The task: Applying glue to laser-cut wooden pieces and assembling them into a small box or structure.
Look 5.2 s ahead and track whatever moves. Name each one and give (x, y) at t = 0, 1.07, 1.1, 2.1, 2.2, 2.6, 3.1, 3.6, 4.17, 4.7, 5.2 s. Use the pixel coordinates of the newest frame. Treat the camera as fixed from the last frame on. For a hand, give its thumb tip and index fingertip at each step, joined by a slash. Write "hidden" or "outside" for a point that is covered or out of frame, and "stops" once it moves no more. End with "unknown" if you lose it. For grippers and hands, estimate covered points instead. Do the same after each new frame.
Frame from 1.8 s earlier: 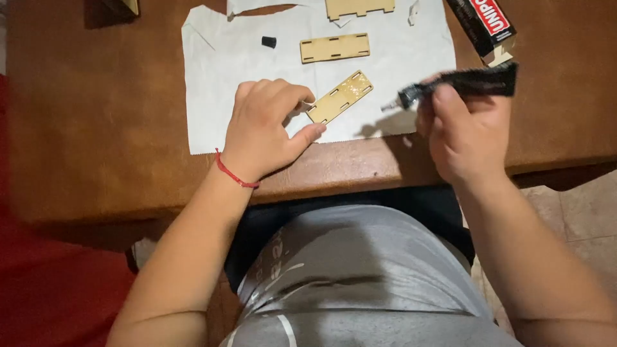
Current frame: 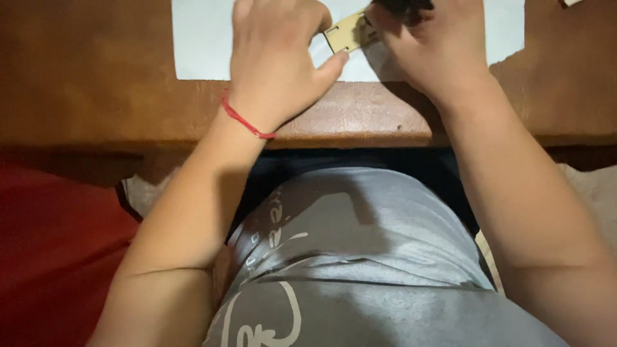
narrow slotted wooden piece: (357, 30) outside outside outside outside outside outside outside outside outside outside
left hand: (343, 56)/(321, 36) (375, 46)/outside (374, 43)/outside (358, 30)/outside (358, 30)/outside (352, 28)/outside (352, 30)/outside (352, 30)/outside (353, 29)/outside (354, 24)/outside (353, 27)/outside

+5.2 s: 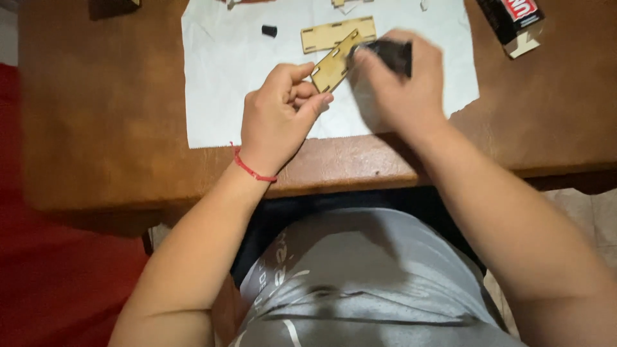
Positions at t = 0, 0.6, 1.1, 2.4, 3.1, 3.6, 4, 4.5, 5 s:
black glue tube: (383, 55) (383, 66) (377, 64) (376, 67) (375, 70) (376, 65) (373, 72) (374, 65) (370, 66)
right hand: (356, 53)/(381, 77) (360, 58)/(380, 80) (353, 59)/(373, 81) (347, 70)/(363, 89) (347, 71)/(362, 90) (348, 70)/(366, 88) (347, 70)/(373, 91) (350, 67)/(371, 86) (347, 61)/(374, 81)

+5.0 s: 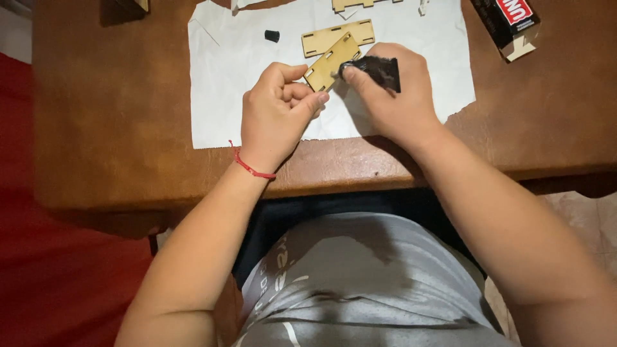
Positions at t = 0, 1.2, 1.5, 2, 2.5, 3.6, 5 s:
black glue tube: (371, 71) (361, 75) (368, 65) (425, 49) (396, 113) (453, 104) (341, 50)
narrow slotted wooden piece: (333, 63) (331, 62) (332, 64) (329, 72) (320, 119) (333, 104) (329, 99)
left hand: (325, 95)/(307, 75) (322, 97)/(307, 76) (323, 98)/(309, 75) (304, 87)/(294, 57) (275, 84)/(314, 73) (312, 64)/(333, 57) (337, 141)/(298, 47)
right hand: (348, 66)/(375, 85) (340, 67)/(365, 84) (346, 59)/(373, 81) (392, 34)/(408, 53) (357, 107)/(368, 112) (413, 92)/(424, 100) (333, 61)/(349, 64)

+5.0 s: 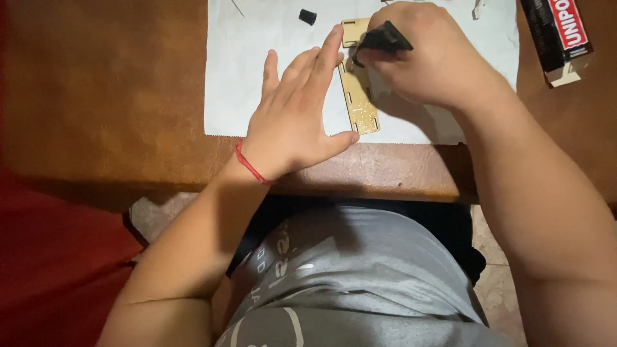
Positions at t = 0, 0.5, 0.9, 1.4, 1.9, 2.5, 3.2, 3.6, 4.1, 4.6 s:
black glue tube: (379, 41) (402, 40) (384, 52) (391, 45) (394, 35) (403, 41) (407, 29) (398, 33) (388, 36) (378, 57)
right hand: (367, 52)/(384, 59) (376, 58)/(386, 59) (369, 59)/(381, 59) (368, 55)/(384, 54) (372, 46)/(390, 50) (379, 57)/(389, 55) (384, 41)/(408, 53) (377, 40)/(396, 48) (369, 44)/(394, 55) (363, 65)/(370, 65)

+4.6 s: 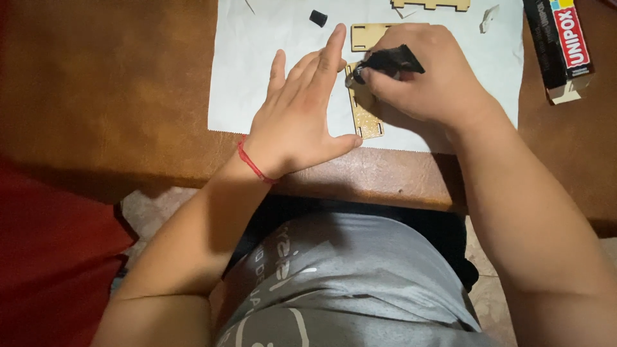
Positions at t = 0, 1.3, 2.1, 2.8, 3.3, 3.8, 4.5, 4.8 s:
black glue tube: (386, 64) (382, 47) (419, 29) (396, 50) (415, 32) (417, 44) (394, 77) (393, 57)
left hand: (358, 145)/(338, 29) (359, 145)/(336, 28) (356, 144)/(337, 26) (356, 145)/(337, 26) (357, 144)/(339, 27) (356, 143)/(353, 32) (354, 143)/(357, 36) (355, 144)/(356, 37)
right hand: (370, 70)/(377, 71) (371, 50)/(376, 55) (396, 36)/(400, 42) (378, 53)/(389, 53) (394, 35)/(404, 42) (394, 56)/(400, 56) (382, 83)/(398, 83) (380, 73)/(394, 72)

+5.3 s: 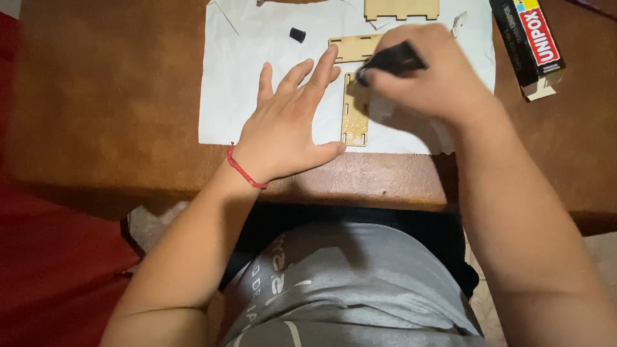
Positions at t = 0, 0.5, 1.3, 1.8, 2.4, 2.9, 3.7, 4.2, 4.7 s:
black glue tube: (390, 63) (398, 82) (379, 123) (385, 120) (392, 103) (388, 93) (402, 67) (434, 42) (525, 8)
left hand: (341, 150)/(332, 51) (340, 153)/(344, 45) (342, 153)/(344, 45) (340, 153)/(344, 47) (340, 152)/(344, 47) (341, 153)/(345, 47) (339, 153)/(344, 46) (340, 153)/(342, 43) (346, 143)/(331, 55)
right hand: (368, 78)/(386, 83) (385, 90)/(406, 94) (363, 132)/(389, 127) (369, 137)/(384, 135) (373, 121)/(394, 119) (370, 107)/(379, 106) (384, 84)/(403, 90) (404, 49)/(419, 50) outside/(499, 2)

